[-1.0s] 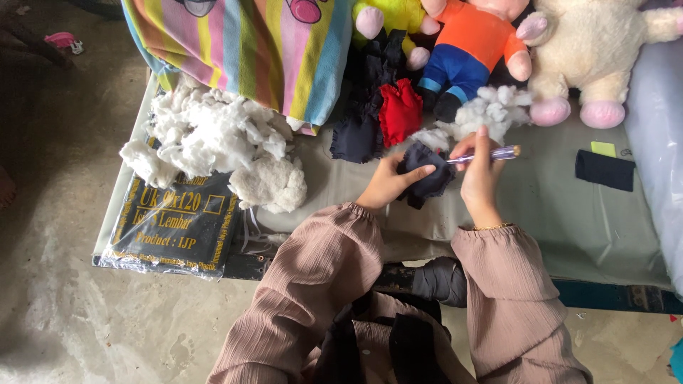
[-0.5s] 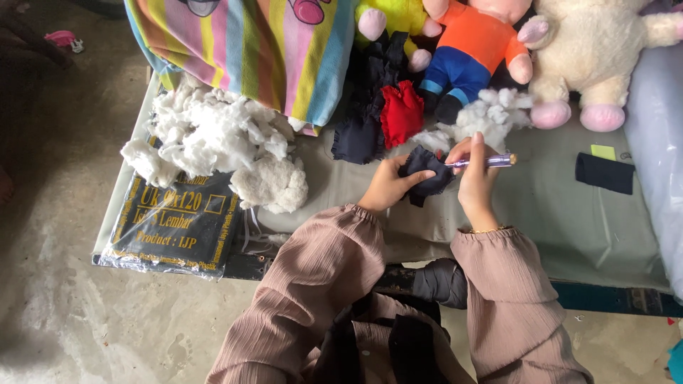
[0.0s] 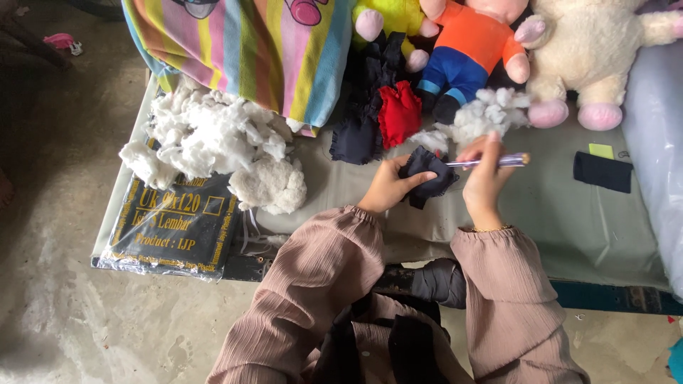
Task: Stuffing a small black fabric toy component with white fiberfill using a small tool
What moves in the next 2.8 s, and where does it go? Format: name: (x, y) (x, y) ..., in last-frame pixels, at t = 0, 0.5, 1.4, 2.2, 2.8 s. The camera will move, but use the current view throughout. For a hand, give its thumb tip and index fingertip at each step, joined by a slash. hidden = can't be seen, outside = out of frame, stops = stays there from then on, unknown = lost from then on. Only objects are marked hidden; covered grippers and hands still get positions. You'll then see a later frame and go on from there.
small screwdriver with clear purple handle: (495, 161) (488, 161) (481, 160) stops
right hand: (497, 132)/(469, 160) (487, 132)/(462, 161) (477, 134)/(452, 162) stops

